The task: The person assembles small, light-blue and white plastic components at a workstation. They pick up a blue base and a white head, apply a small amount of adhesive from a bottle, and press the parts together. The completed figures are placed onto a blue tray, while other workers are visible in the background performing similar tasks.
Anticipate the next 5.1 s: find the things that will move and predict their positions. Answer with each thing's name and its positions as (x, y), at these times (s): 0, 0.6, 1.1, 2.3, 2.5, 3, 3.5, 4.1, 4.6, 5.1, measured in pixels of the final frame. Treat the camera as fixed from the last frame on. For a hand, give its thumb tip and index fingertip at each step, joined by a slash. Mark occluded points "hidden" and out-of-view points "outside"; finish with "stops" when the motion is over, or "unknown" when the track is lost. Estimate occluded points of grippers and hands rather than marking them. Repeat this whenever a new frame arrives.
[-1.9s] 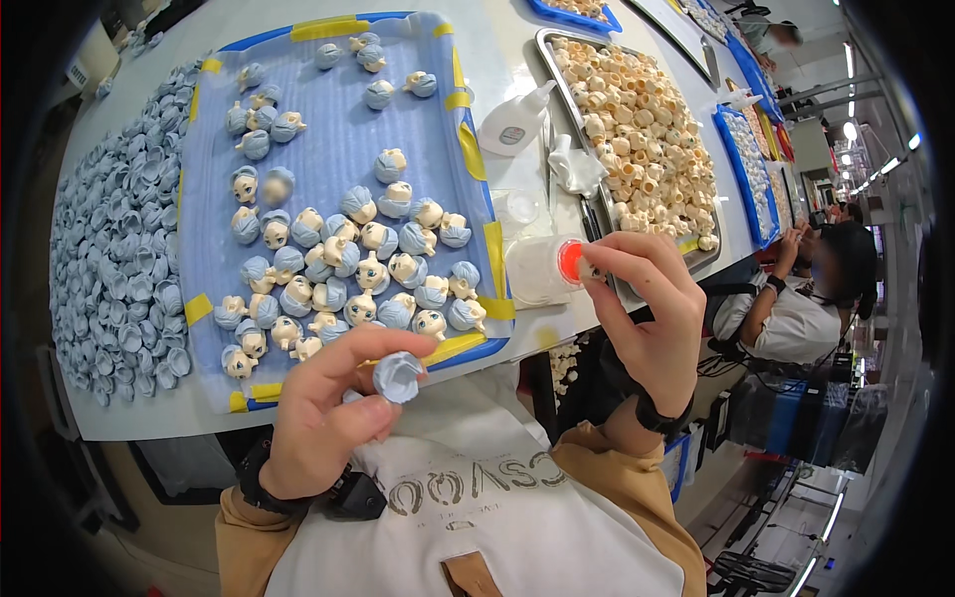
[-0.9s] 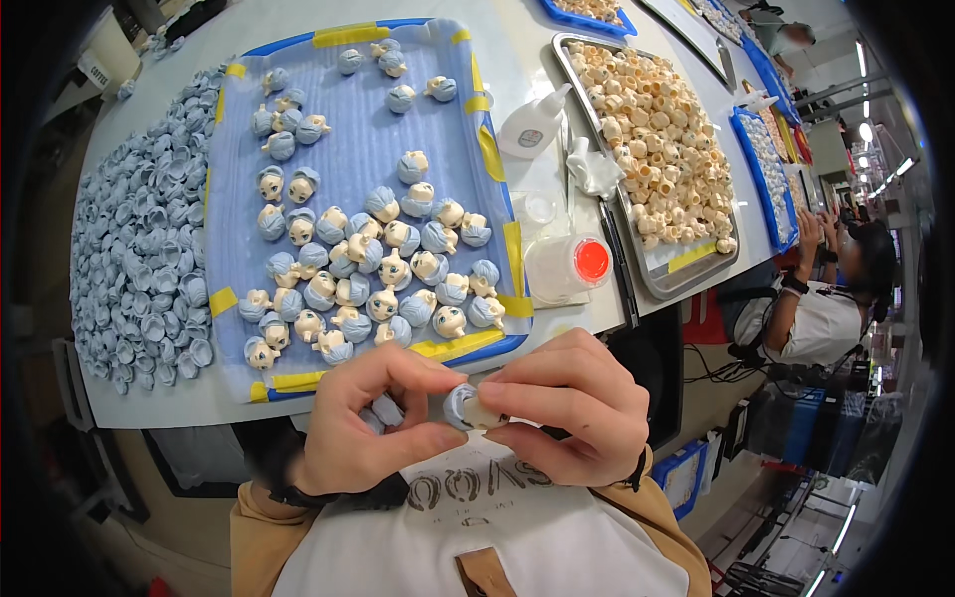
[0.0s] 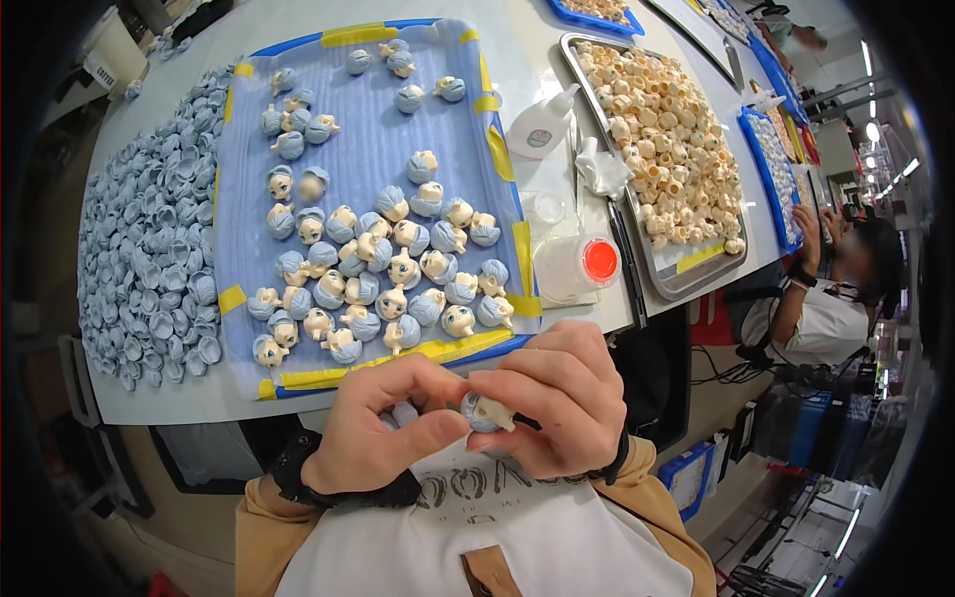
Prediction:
white doll head: (494, 413) (345, 186) (389, 80) stops
light-blue hair shell: (476, 412) (340, 189) (381, 77) stops
white doll head: (734, 246) (734, 246) (734, 246) (483, 419) (625, 358) (612, 269) (609, 271) (521, 399) (492, 394) (482, 410)
light-blue hair shell: (404, 413) (385, 351) (316, 373) (453, 412) (449, 402) (427, 381) (446, 395) (478, 390) (473, 394) (465, 413)
light-blue hair shell: (388, 421) (371, 380) hidden hidden hidden hidden (395, 411) hidden hidden hidden
left hand: (462, 424)/(463, 393) (354, 258)/(423, 253) (288, 326)/(344, 358) (459, 420)/(493, 388) (450, 400)/(481, 370) (410, 394)/(459, 350) (438, 418)/(459, 351) (464, 397)/(473, 353) (475, 397)/(464, 315) (473, 419)/(492, 388)
right hand: (475, 434)/(485, 375) outside (773, 250)/(777, 240) (486, 435)/(494, 409) (620, 360)/(644, 324) (619, 282)/(617, 252) (617, 282)/(625, 255) (529, 410)/(541, 385) (481, 431)/(492, 365) (478, 444)/(488, 375)

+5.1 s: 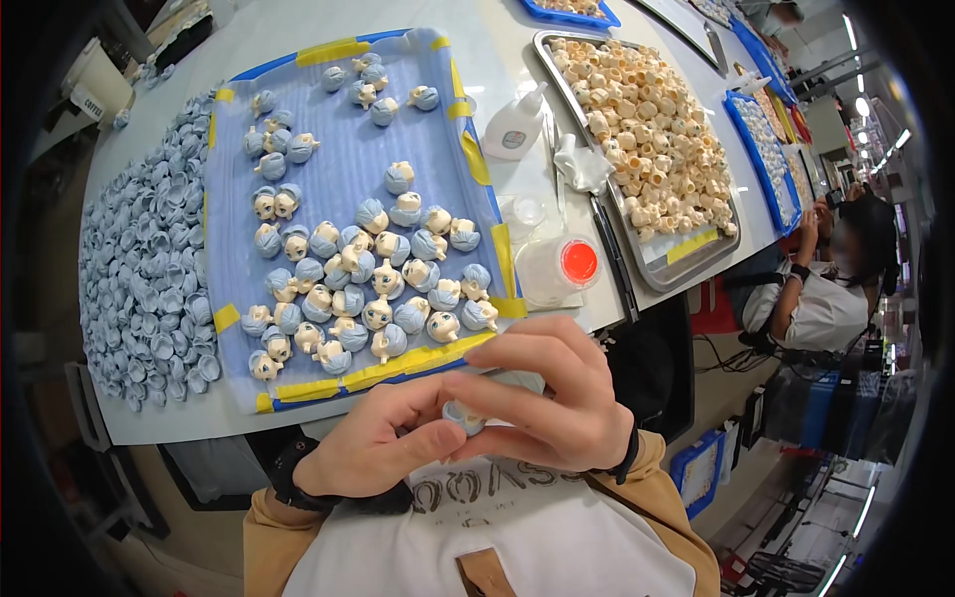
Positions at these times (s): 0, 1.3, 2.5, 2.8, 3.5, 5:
white doll head: (470, 413) (336, 128) stops
light-blue hair shell: (455, 416) (325, 131) stops
white glue squeeze bottle: (515, 127) (511, 127) (667, 307) stops
left hand: (458, 423)/(479, 391) outside outside outside outside outside
right hand: (465, 447)/(468, 378) (538, 164)/(543, 121) (666, 308)/(665, 265) (665, 308)/(670, 264) (665, 315)/(681, 266) (662, 317)/(679, 272)

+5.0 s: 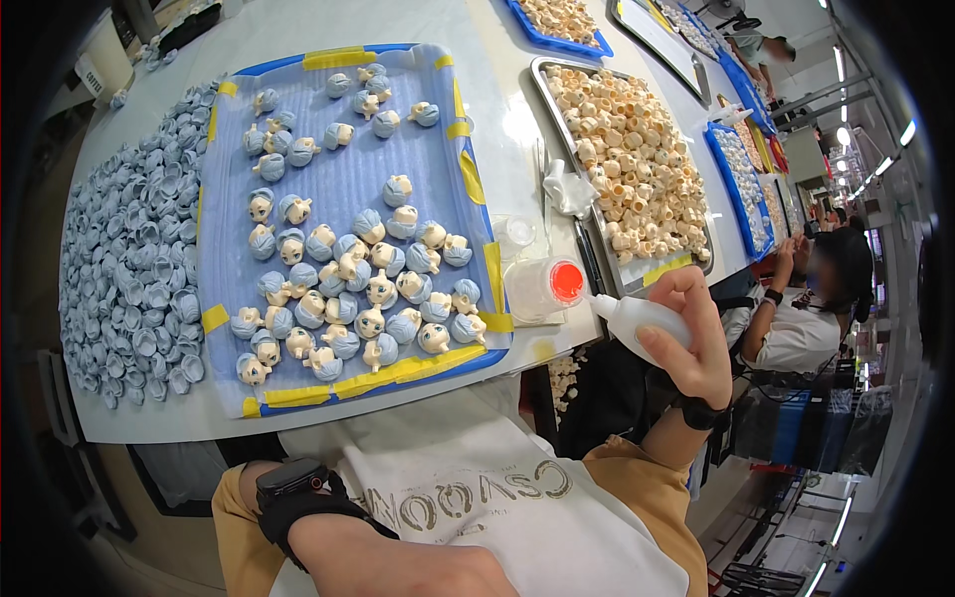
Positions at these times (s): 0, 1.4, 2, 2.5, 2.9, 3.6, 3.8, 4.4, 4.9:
white glue squeeze bottle: (645, 325) (643, 324) (642, 325) (636, 328) (628, 330) (615, 328) (624, 333) (640, 330) (648, 319)
right hand: (641, 333)/(658, 292) (641, 331)/(658, 291) (640, 330)/(656, 292) (634, 333)/(652, 298) (629, 336)/(645, 300) (616, 337)/(628, 294) (622, 340)/(632, 303) (638, 333)/(644, 299) (645, 325)/(647, 293)

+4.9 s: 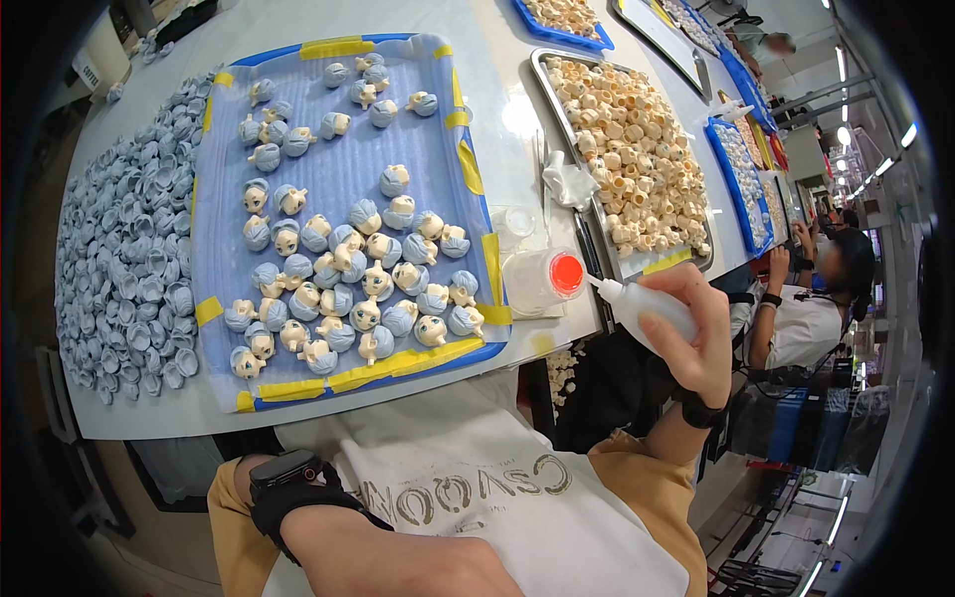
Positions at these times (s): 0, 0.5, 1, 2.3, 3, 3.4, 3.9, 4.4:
right hand: (646, 319)/(648, 287) (652, 312)/(652, 281) (654, 313)/(651, 279) (659, 306)/(651, 279) (659, 305)/(653, 280) (656, 302)/(653, 277) stops

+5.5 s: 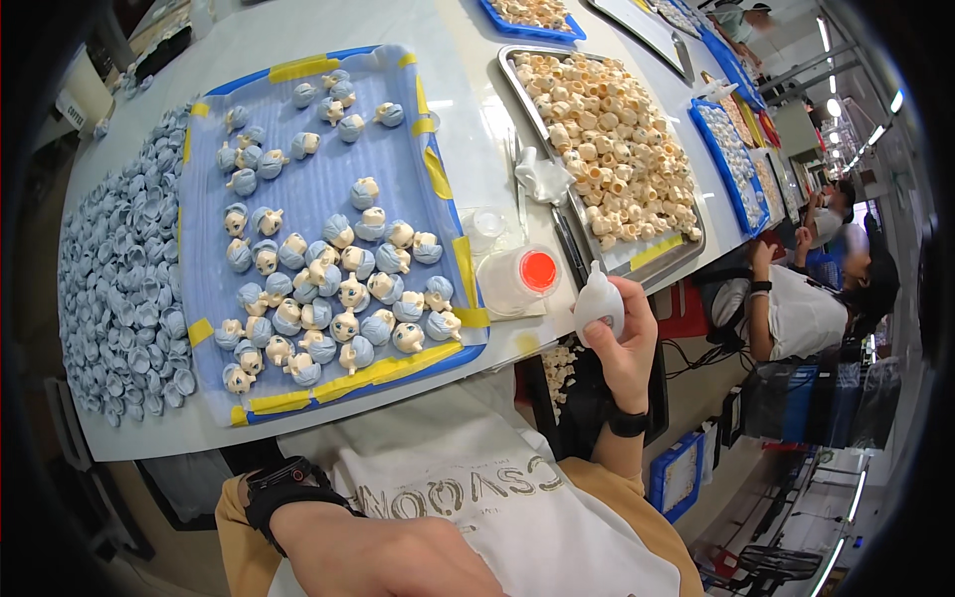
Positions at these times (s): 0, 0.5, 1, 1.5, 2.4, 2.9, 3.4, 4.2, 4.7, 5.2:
white glue squeeze bottle: (598, 306) (573, 313) (573, 319) (601, 303) (598, 273) (594, 245) (592, 226) (616, 269) (615, 271) (590, 228)
right hand: (578, 324)/(596, 282) (559, 328)/(572, 290) (563, 328)/(574, 297) (585, 312)/(602, 284) (587, 298)/(603, 265) (603, 265)/(605, 236) (630, 243)/(616, 224) (636, 291)/(628, 260) (627, 290)/(627, 257) (619, 243)/(604, 219)

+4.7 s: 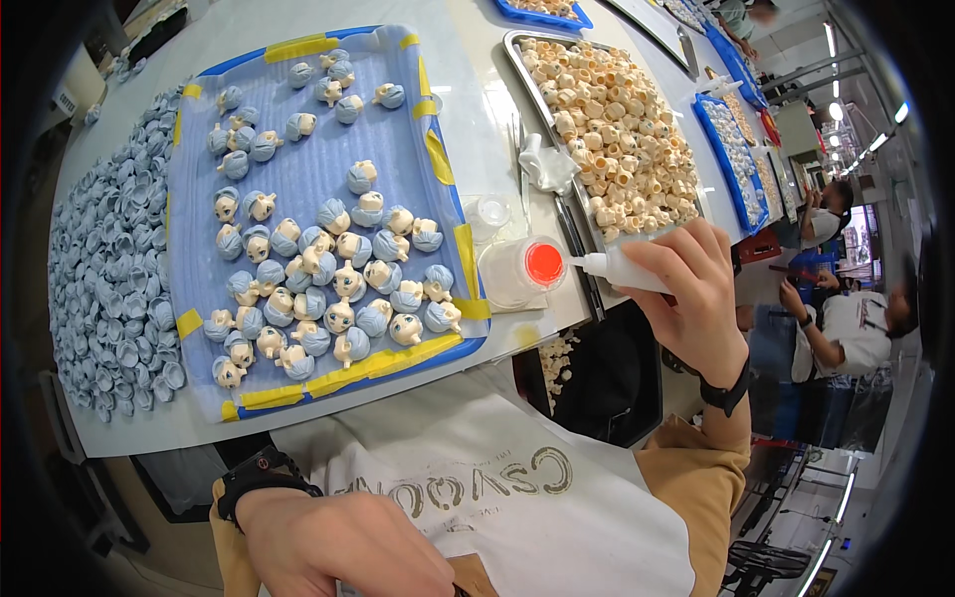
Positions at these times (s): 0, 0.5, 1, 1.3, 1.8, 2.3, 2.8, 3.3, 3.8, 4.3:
light-blue hair shell: hidden hidden hidden hidden hidden hidden (370, 576) (319, 537) (359, 476) (399, 449)
white glue squeeze bottle: (630, 267) (608, 222) (589, 199) (590, 199) (587, 197) (584, 196) (582, 211) (487, 110) stops
left hand: outside outside outside outside outside outside outside (306, 583)/(369, 523) (338, 495)/(367, 451) (385, 459)/(422, 433)
right hand: (631, 284)/(634, 252) (625, 236)/(612, 211) (622, 210)/(594, 190) (622, 210)/(596, 190) (621, 203)/(590, 191) (616, 205)/(591, 191) (585, 227)/(601, 193) (523, 136)/(527, 92) (681, 223)/(692, 213) (706, 226)/(713, 215)

